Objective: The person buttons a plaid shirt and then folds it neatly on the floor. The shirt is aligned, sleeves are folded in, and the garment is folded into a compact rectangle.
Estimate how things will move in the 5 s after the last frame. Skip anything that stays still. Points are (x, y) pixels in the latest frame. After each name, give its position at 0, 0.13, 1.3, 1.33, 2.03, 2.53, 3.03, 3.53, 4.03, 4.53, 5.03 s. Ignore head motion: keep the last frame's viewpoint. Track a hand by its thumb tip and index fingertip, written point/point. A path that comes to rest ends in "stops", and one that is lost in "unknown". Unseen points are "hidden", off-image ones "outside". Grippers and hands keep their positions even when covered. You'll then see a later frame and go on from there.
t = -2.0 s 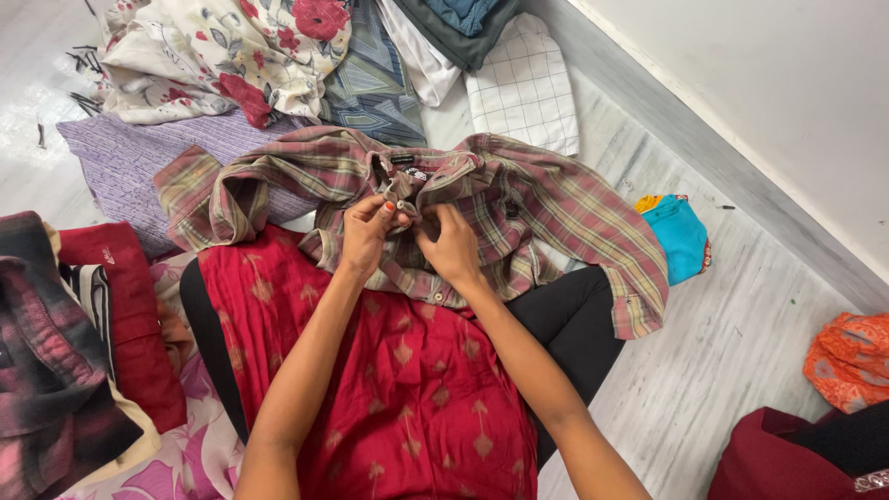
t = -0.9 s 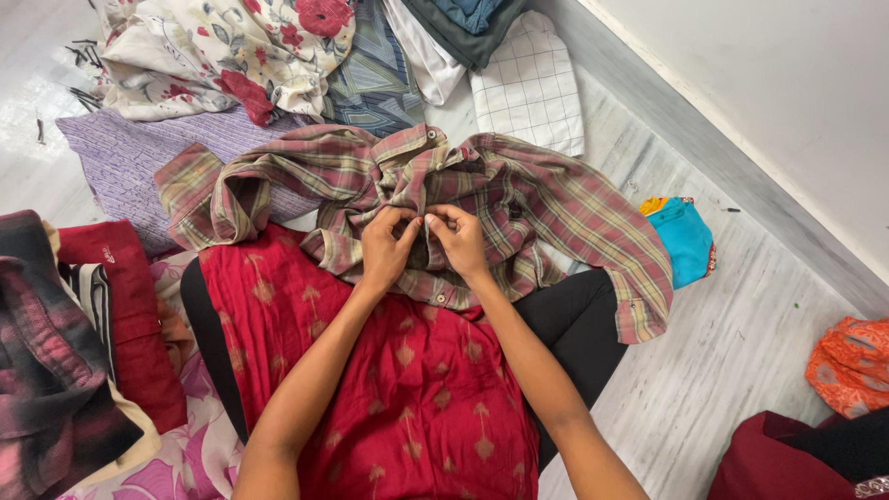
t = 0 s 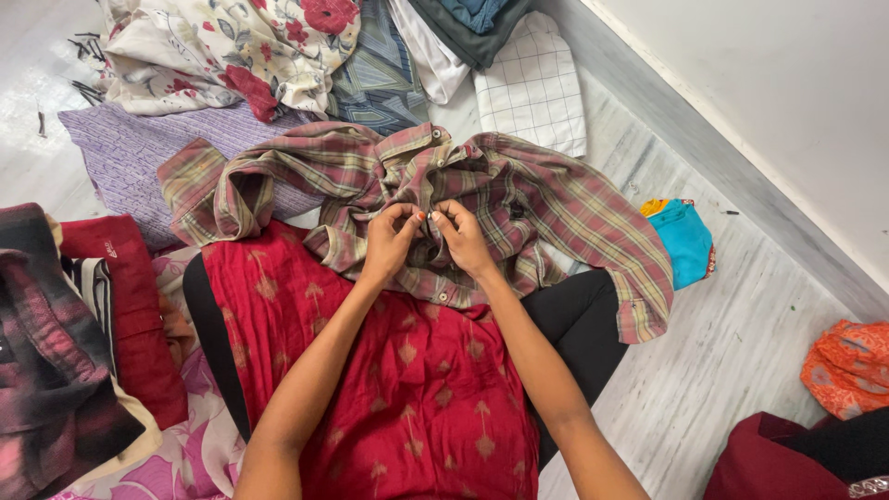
left hand: (421, 215)/(421, 212) (430, 224)/(426, 214) (423, 229)/(417, 215) (423, 229)/(416, 215) (432, 248)/(413, 238) (415, 215)/(408, 217) (397, 196)/(389, 196) (429, 224)/(420, 215) (427, 229)/(420, 225) (421, 226)/(417, 217) (429, 231)/(418, 218)
right hand: (434, 214)/(431, 216) (436, 215)/(432, 217) (429, 218)/(432, 220) (430, 218)/(433, 220) (486, 192)/(480, 191) (430, 238)/(430, 232) (430, 225)/(431, 227) (438, 220)/(437, 213) (435, 221)/(438, 215) stops

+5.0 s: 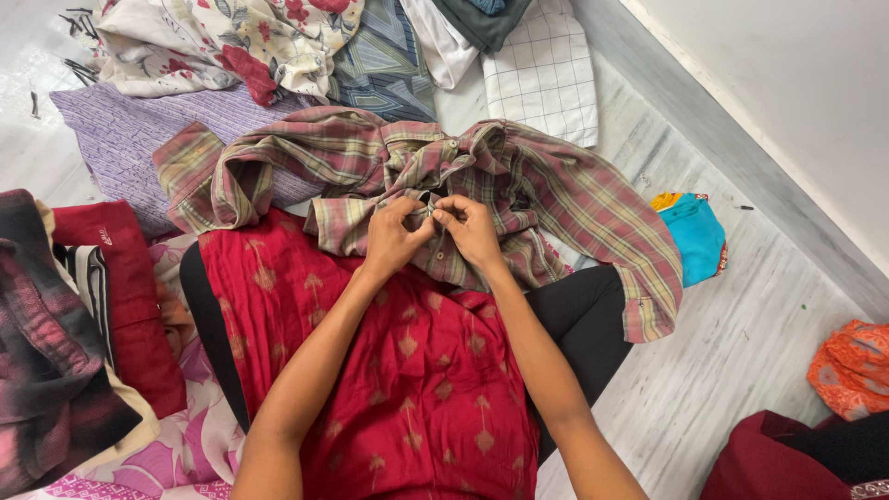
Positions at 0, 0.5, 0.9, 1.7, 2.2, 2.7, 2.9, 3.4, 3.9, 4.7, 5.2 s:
pink and tan plaid shirt: (436, 193) (433, 192) (433, 193) (435, 193) (436, 193) (432, 193) (434, 193) (443, 196) (445, 195) (459, 181) (438, 203)
left hand: (431, 220)/(420, 206) (432, 218)/(421, 209) (433, 218)/(423, 211) (431, 221)/(424, 210) (431, 222)/(424, 211) (432, 223)/(425, 213) (431, 223)/(425, 211) (405, 200)/(407, 169) (429, 222)/(429, 200) (382, 194)/(383, 186) (374, 199)/(380, 183)
right hand: (437, 212)/(436, 209) (433, 212)/(432, 200) (434, 212)/(435, 204) (436, 211)/(437, 207) (438, 211)/(438, 207) (436, 212)/(439, 208) (438, 210)/(439, 208) (499, 180)/(493, 176) (431, 254)/(447, 245) (559, 167)/(541, 169) (463, 190)/(467, 187)

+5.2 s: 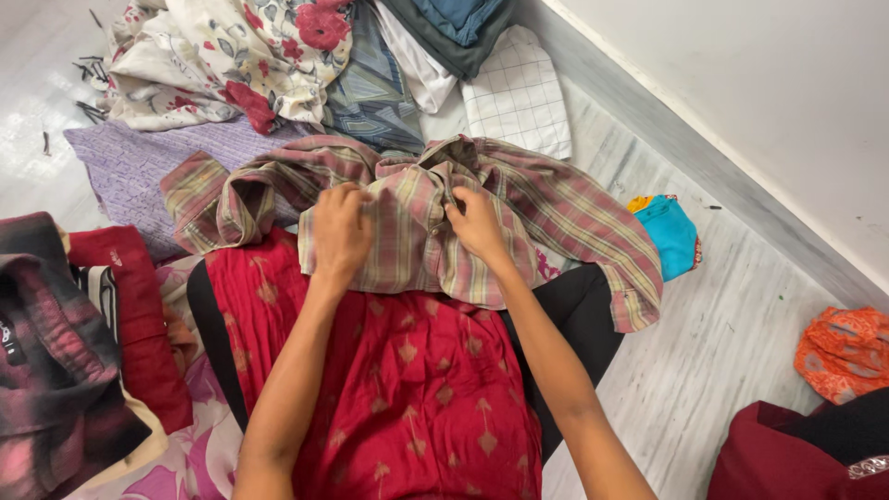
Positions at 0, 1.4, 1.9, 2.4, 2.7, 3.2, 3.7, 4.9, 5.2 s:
left hand: (362, 215)/(367, 198) (416, 232)/(417, 226) (415, 235)/(416, 230) (420, 227)/(423, 219) (418, 217)/(418, 210) (409, 222)/(422, 215) (429, 253)/(442, 246) (425, 232)/(422, 227) (425, 232)/(417, 230)
right hand: (446, 203)/(449, 200) (430, 228)/(430, 230) (429, 228)/(429, 233) (426, 228)/(422, 231) (442, 216)/(438, 218) (438, 216)/(435, 217) (445, 213)/(443, 210) (434, 224)/(437, 219) (435, 224)/(437, 220)

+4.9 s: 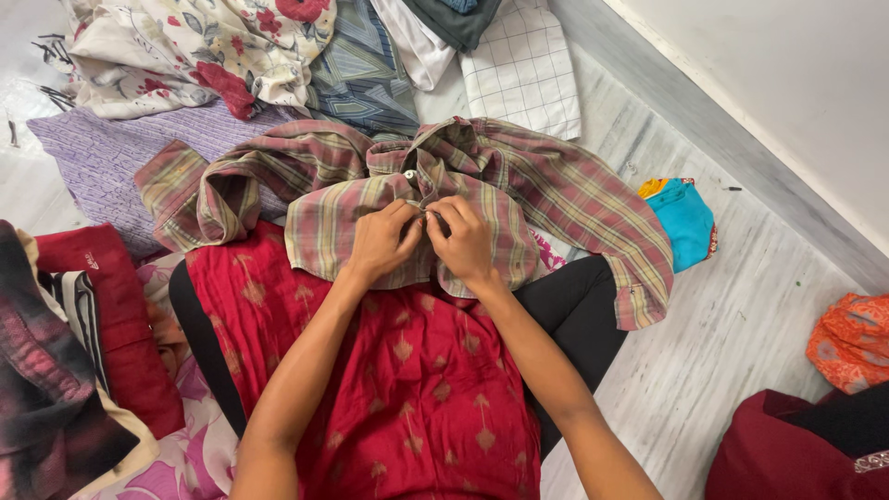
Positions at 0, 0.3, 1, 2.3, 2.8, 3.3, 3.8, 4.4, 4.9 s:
pink and tan plaid shirt: (425, 194) (419, 195) (421, 194) (424, 236) (423, 230) (442, 226) (437, 241) (435, 233) (426, 203)
left hand: (418, 223)/(416, 218) (418, 223)/(411, 220) (420, 229)/(409, 220) (373, 188)/(372, 140) (373, 194)/(376, 184) (362, 110)/(329, 34) (384, 437)/(385, 360) (310, 281)/(295, 250) (382, 271)/(387, 254)
right hand: (428, 215)/(431, 209) (429, 214)/(431, 210) (423, 220)/(424, 217) (463, 165)/(487, 122) (467, 161)/(491, 122) (566, 94)/(576, 67) (505, 409)/(491, 358) (584, 288)/(623, 255) (459, 300)/(457, 261)

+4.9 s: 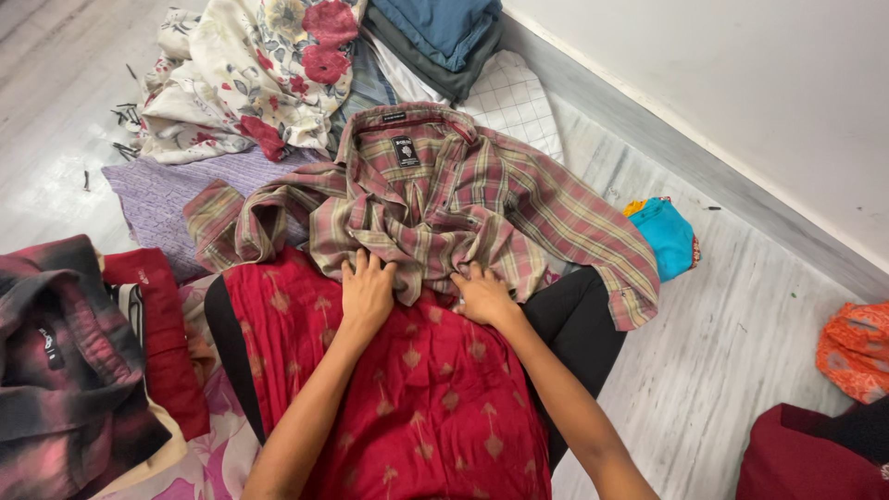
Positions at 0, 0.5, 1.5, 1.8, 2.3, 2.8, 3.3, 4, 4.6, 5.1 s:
pink and tan plaid shirt: (424, 222) (441, 209) (429, 292) (419, 293) (428, 293) (428, 296) stops
left hand: (384, 283)/(389, 269) (385, 251)/(393, 231) (386, 211)/(378, 200) (363, 203)/(348, 191) (375, 186)/(368, 185) (402, 209)/(403, 198) (409, 208)/(401, 207) (416, 219)/(420, 224) (417, 218)/(419, 226) (426, 218)/(430, 221)
right hand: (457, 312)/(455, 276) (468, 267)/(474, 226) (430, 274)/(431, 241) (438, 315)/(425, 308) (467, 206)/(479, 206) (446, 214)/(450, 215) (436, 223)/(443, 227) (426, 221)/(434, 219) (429, 223)/(432, 221) (443, 222)/(439, 224)

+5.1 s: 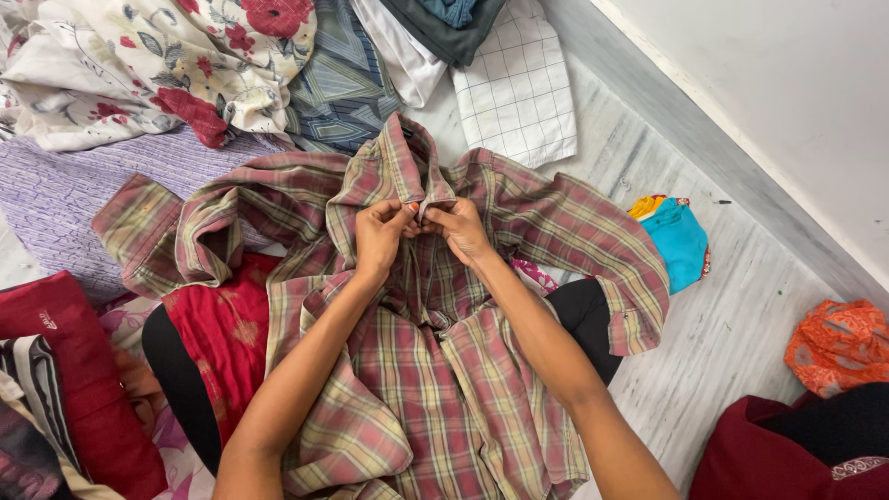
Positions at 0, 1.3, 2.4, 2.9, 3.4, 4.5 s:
left hand: (411, 205)/(415, 209) (398, 212)/(399, 222) (403, 213)/(402, 213) (387, 201)/(384, 194) (391, 209)/(396, 178) (393, 213)/(394, 207)
right hand: (430, 210)/(425, 211) (412, 220)/(423, 216) (421, 210)/(421, 205) (414, 220)/(407, 191) (412, 221)/(431, 198) (433, 214)/(438, 215)

